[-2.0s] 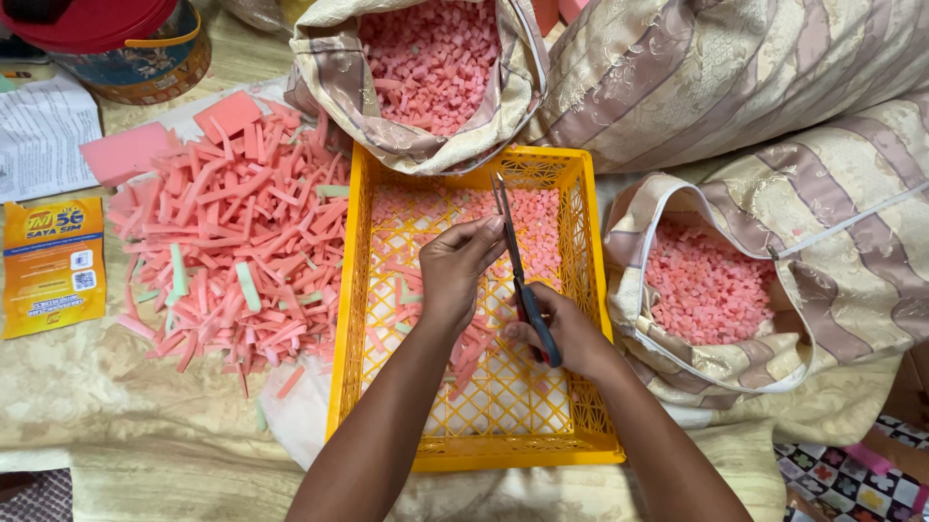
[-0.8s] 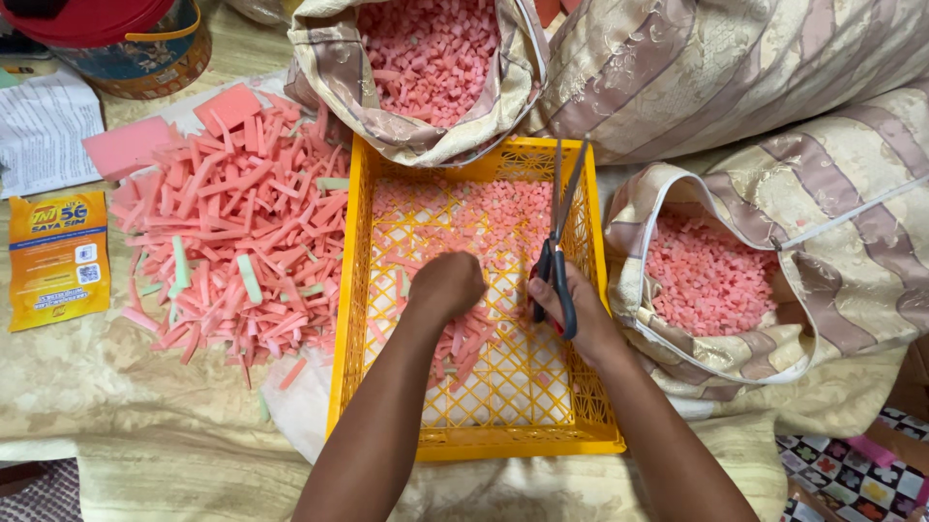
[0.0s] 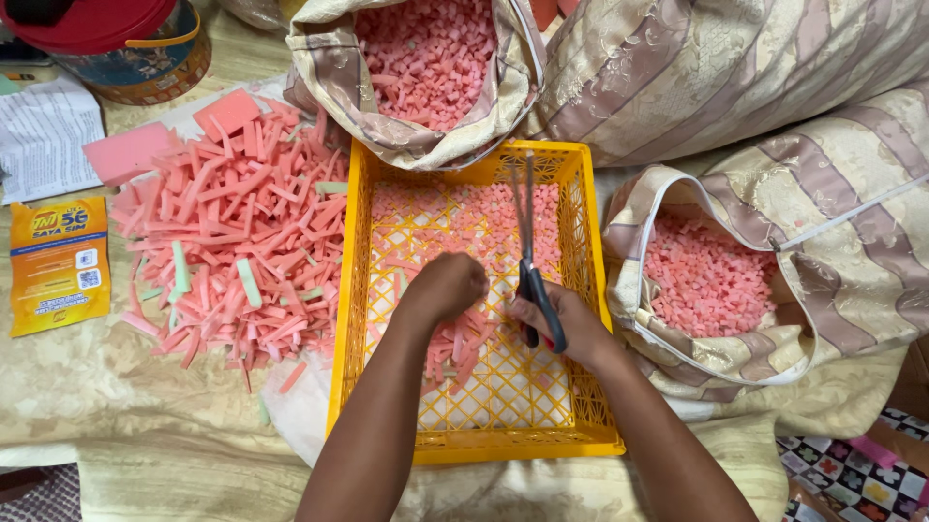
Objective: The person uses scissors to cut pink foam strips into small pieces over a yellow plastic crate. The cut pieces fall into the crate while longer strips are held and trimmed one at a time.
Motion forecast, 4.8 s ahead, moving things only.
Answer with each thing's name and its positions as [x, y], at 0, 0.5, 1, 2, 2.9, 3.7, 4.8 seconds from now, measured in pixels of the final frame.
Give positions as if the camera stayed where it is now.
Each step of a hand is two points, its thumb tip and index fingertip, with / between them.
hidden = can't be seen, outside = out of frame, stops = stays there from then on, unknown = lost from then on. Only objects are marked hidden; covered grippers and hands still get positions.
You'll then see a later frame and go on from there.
pink foam strip: hidden [470, 203] [475, 212] [485, 213] [492, 218] stops
left hand: [484, 290]/[482, 288] [453, 207]/[454, 202] [466, 212]/[469, 214] [474, 219]/[478, 219] [484, 223]/[486, 222] [484, 225]/[488, 224] [488, 222]/[496, 218]
right hand: [511, 306]/[519, 316] [517, 298]/[519, 315] [505, 312]/[513, 322] [509, 315]/[512, 316] stops

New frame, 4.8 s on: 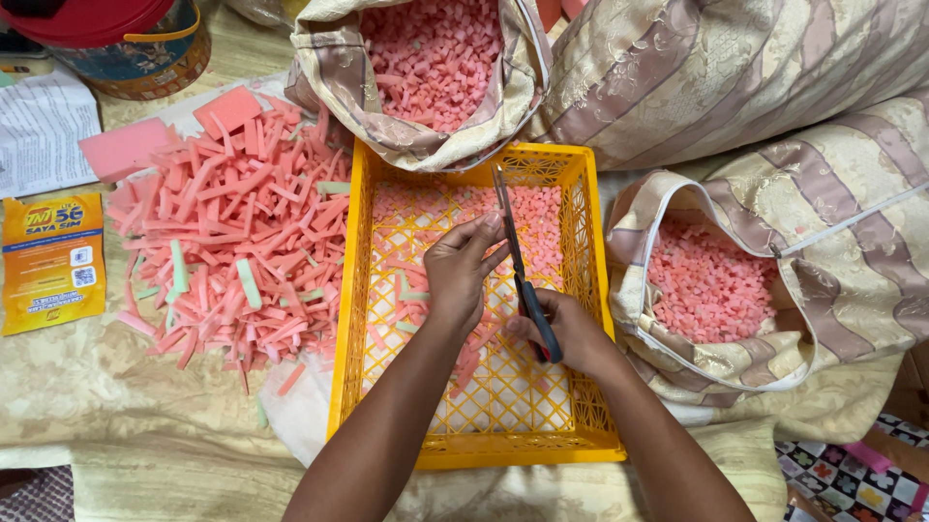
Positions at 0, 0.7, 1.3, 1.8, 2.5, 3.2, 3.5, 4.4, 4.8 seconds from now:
scissors with dark handles: [520, 274] [534, 260] [567, 243] [552, 247] [521, 265] stops
pink foam strip: hidden hidden hidden [500, 273] [489, 210] stops
left hand: [489, 221]/[498, 217] [490, 222]/[491, 231] [475, 312]/[479, 302] [495, 284]/[491, 282] [481, 215]/[478, 203] [482, 221]/[481, 213] [486, 222]/[488, 220] [488, 221]/[492, 215] [494, 223]/[491, 207]
right hand: [508, 322]/[516, 326] [520, 300]/[523, 312] [546, 280]/[530, 283] [536, 290]/[525, 293] [510, 309]/[507, 310] [510, 312]/[509, 312] [507, 312]/[506, 312] [507, 319]/[517, 325] [507, 317]/[515, 317]

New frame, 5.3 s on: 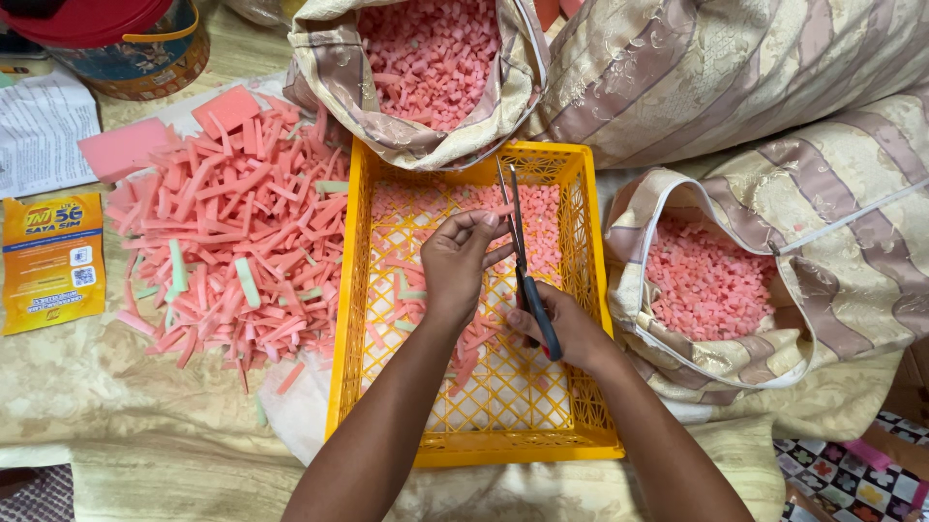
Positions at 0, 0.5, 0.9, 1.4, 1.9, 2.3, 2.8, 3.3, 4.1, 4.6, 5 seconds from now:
scissors with dark handles: [521, 267] [520, 270] [520, 268] [522, 267] [556, 244] [550, 250] [530, 259] [517, 269] stops
left hand: [489, 219]/[493, 217] [489, 220]/[497, 219] [491, 219]/[496, 217] [492, 220]/[499, 218] [490, 301]/[462, 288] [489, 299]/[475, 293] [478, 217]/[484, 222] [476, 208]/[476, 211] [474, 204]/[475, 209] [475, 210]/[476, 218] [478, 212]/[481, 219]
right hand: [507, 311]/[510, 310] [508, 315]/[508, 314] [508, 320]/[518, 325] [511, 314]/[519, 319] [545, 276]/[528, 298] [537, 282]/[525, 301] [519, 294]/[516, 314] [510, 316]/[509, 315] [511, 312]/[510, 316] [507, 314]/[516, 322] [510, 316]/[510, 314]

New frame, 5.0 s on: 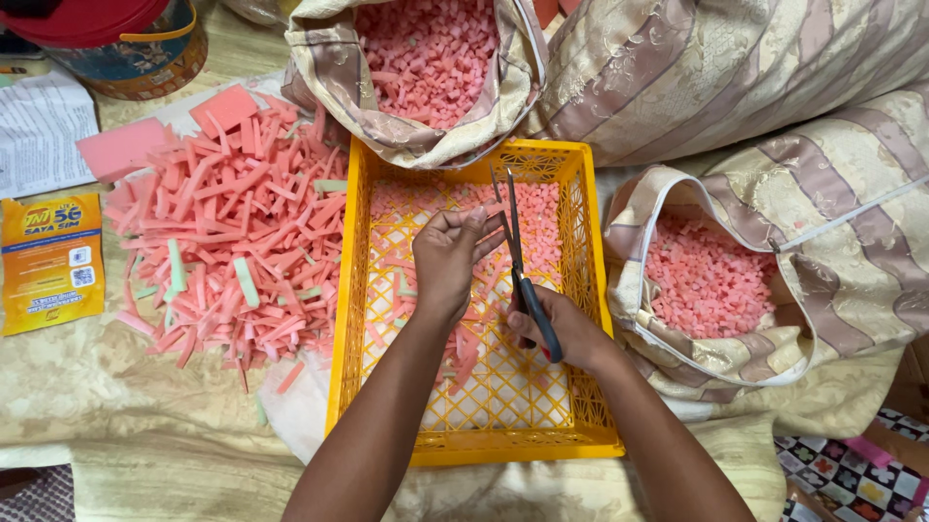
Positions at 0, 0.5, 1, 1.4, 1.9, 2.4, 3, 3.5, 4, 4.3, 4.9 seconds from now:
scissors with dark handles: [518, 268] [518, 270] [518, 269] [518, 268] [518, 270] [516, 271] [580, 239] [568, 239] [565, 241] [553, 247] [519, 268]
pink foam strip: hidden hidden hidden hidden hidden hidden hidden hidden [494, 241] [501, 223] [482, 211]
left hand: [476, 213]/[479, 219] [481, 213]/[486, 220] [481, 212]/[490, 214] [482, 213]/[491, 212] [486, 214]/[494, 213] [486, 212]/[494, 213] [477, 255]/[482, 241] [462, 279]/[470, 270] [492, 245]/[496, 237] [492, 226]/[489, 225] [475, 212]/[476, 214]
right hand: [509, 317]/[509, 315] [508, 317]/[509, 313] [507, 316]/[513, 317] [507, 320]/[520, 327] [506, 319]/[515, 321] [505, 320]/[514, 317] [570, 264]/[544, 291] [554, 271]/[538, 295] [551, 273]/[536, 296] [538, 281]/[529, 301] [507, 315]/[510, 318]

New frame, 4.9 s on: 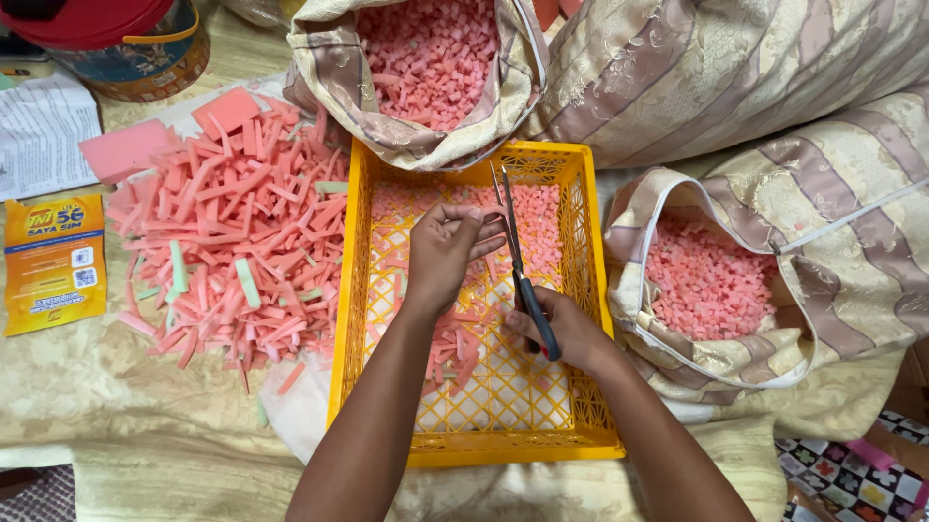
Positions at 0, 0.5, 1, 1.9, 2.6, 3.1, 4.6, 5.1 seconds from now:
scissors with dark handles: [518, 268] [517, 268] [515, 268] [516, 270] [544, 251] [551, 245] [527, 260] [518, 269]
left hand: [475, 212]/[476, 214] [474, 212]/[475, 211] [476, 211]/[481, 214] [476, 208]/[483, 206] [486, 217]/[483, 223] [499, 287]/[496, 269] [471, 211]/[473, 202] [467, 213]/[472, 213]
right hand: [507, 315]/[509, 318] [507, 320]/[516, 326] [508, 322]/[517, 327] [505, 321]/[513, 325] [527, 289]/[528, 305] [535, 282]/[529, 299] [513, 303]/[513, 316] [506, 311]/[511, 320]

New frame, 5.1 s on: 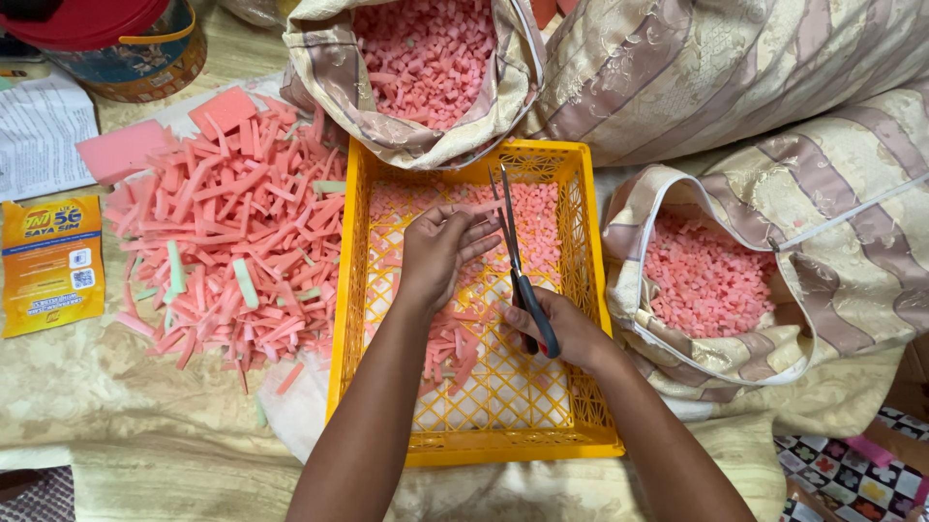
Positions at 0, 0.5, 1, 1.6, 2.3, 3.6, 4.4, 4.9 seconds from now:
scissors with dark handles: [517, 268] [517, 268] [516, 268] [516, 268] [516, 270] [549, 250] [572, 245] [541, 261]
left hand: [466, 212]/[471, 213] [469, 209]/[475, 212] [475, 210]/[480, 212] [480, 212]/[491, 210] [481, 212]/[488, 215] [459, 223]/[453, 205] [486, 316]/[484, 313] [484, 238]/[478, 239]
right hand: [505, 310]/[510, 319] [507, 317]/[513, 326] [507, 319]/[517, 326] [508, 317]/[513, 326] [505, 319]/[513, 321] [530, 288]/[525, 307] [553, 279]/[536, 291] [524, 299]/[521, 318]

